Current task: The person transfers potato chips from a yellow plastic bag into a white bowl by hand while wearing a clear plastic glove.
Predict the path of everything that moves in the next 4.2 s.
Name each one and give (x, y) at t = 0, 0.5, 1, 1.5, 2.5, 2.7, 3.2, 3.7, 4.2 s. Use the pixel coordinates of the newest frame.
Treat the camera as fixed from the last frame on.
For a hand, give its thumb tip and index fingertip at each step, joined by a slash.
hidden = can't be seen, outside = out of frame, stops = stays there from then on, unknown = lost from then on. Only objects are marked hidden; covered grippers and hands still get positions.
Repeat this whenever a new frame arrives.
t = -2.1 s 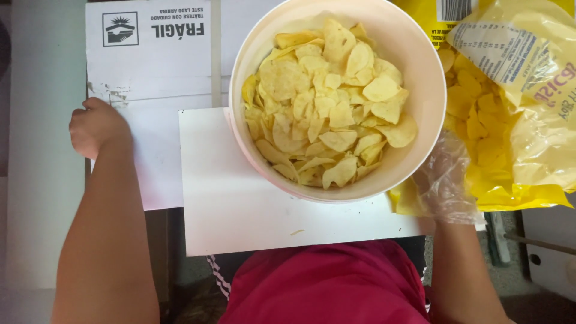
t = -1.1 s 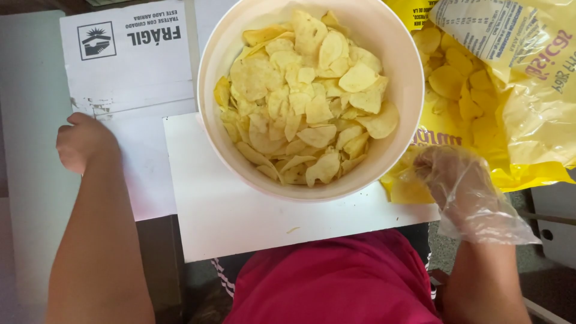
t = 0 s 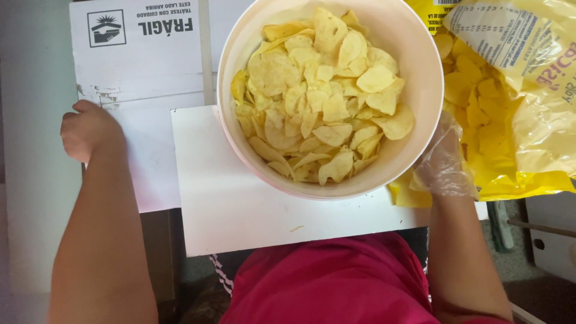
small handful of potato chips: hidden hidden (515, 93) (311, 118) stops
right hand: (420, 121)/(423, 111) (412, 124)/(416, 115) (488, 112)/(518, 93) (403, 76)/(394, 37) (406, 92)/(407, 87) (411, 99)/(414, 98) (412, 102)/(417, 111) (427, 104)/(433, 113) (439, 113)/(440, 102)

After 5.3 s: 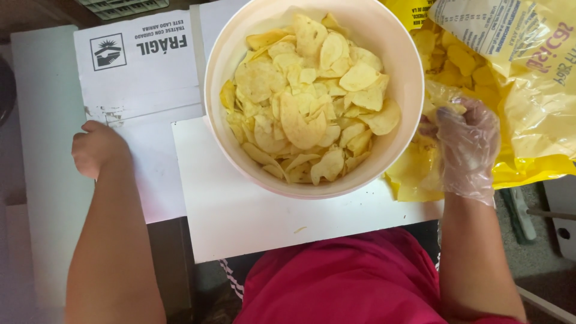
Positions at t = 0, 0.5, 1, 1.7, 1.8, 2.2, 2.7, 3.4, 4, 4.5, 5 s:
small handful of potato chips: (446, 105) (373, 87) (341, 104) stops
small handful of potato chips: hidden hidden hidden hidden hidden hidden hidden (474, 110) (276, 109) stops
right hand: (442, 109)/(444, 97) (419, 104)/(403, 54) (457, 96)/(444, 66) (419, 136)/(427, 136) (417, 138)/(423, 136) (416, 146)/(433, 132) (406, 126)/(411, 127) (457, 124)/(468, 101) (318, 116)/(301, 60) (474, 85)/(480, 72) (388, 139)/(393, 130)

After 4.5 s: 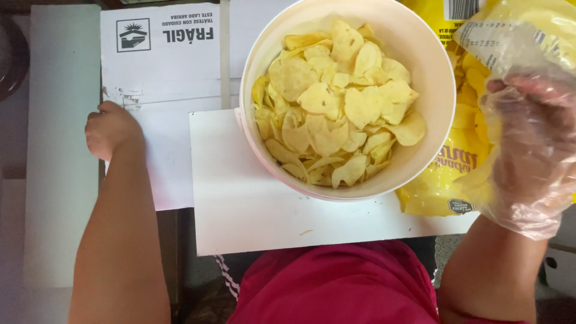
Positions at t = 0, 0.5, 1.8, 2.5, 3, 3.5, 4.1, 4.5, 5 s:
small handful of potato chips: hidden hidden hidden hidden hidden hidden (448, 133) (451, 134) (358, 53)
right hand: (505, 97)/(513, 84) (408, 145)/(414, 136) (419, 77)/(427, 64) (538, 86)/(539, 50) (475, 182)/(463, 170) (416, 160)/(426, 121) (442, 132)/(443, 126) (452, 132)/(447, 122) (390, 52)/(391, 65)

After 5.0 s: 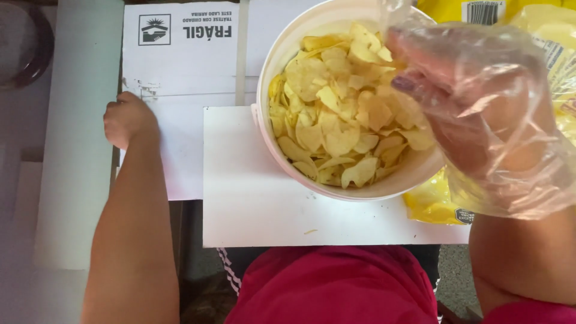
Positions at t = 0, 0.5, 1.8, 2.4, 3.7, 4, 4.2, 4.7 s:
small handful of potato chips: (378, 56) (326, 67) stops
large potato chips: hidden hidden hidden hidden hidden (478, 123) (479, 123) (480, 58)
right hand: (411, 56)/(412, 69) (525, 89)/(563, 63) (467, 23)/(479, 30) (462, 110)/(468, 121) (483, 130)/(477, 129) (475, 136)/(480, 126) (470, 140)/(478, 125) (503, 99)/(492, 69)

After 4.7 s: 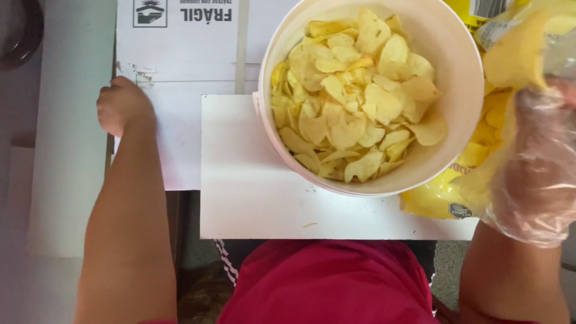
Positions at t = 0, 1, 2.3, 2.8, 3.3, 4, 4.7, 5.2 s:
large potato chips: (517, 54) (390, 66) (390, 66) (390, 66) (390, 66) (390, 66) (390, 66) hidden
large round potato chip: hidden hidden (538, 87) (360, 61) (365, 51) stops
long oval potato chip: hidden hidden hidden hidden hidden (499, 136) (512, 120) (376, 84)
left hand: (109, 84)/(123, 96) (96, 84)/(111, 97) (122, 93)/(123, 92) (113, 85)/(124, 97) (116, 92)/(120, 94) (112, 91)/(124, 97) (112, 85)/(125, 97) (116, 80)/(128, 95)
right hand: (525, 99)/(514, 66) (477, 35)/(459, 23) (572, 112)/outside (380, 104)/(387, 77) (461, 148)/(481, 121) (506, 154)/(499, 128) (529, 127)/(525, 157) (449, 93)/(449, 44)

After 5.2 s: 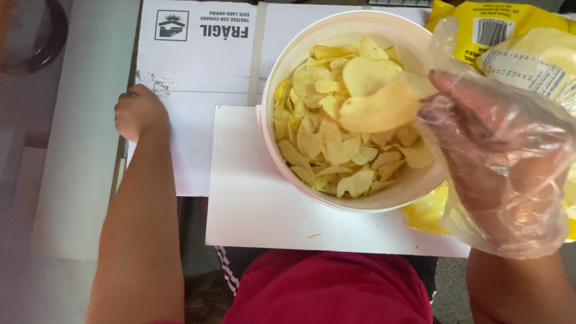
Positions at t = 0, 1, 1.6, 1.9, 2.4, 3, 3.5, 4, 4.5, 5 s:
golden potato chips: hidden hidden (488, 136) (526, 137) (421, 120) stops
small handful of potato chips: hidden hidden hidden hidden hidden hidden (469, 96) (475, 94) (481, 92) (502, 112)
left hand: (128, 91)/(138, 106) (125, 94)/(135, 106) (125, 94)/(136, 107) (138, 107)/(134, 100) (135, 93)/(139, 105) (127, 95)/(138, 106) (126, 95)/(138, 107) (122, 95)/(136, 107) (125, 94)/(138, 106) (128, 97)/(141, 106)
right hand: (447, 118)/(447, 75) (456, 177)/(466, 153) (496, 148)/(492, 143) (560, 113)/(559, 107) (492, 116)/(490, 93) (463, 143)/(487, 118) (459, 120)/(466, 129) (443, 111)/(455, 75) (492, 103)/(483, 97) (521, 136)/(530, 131)

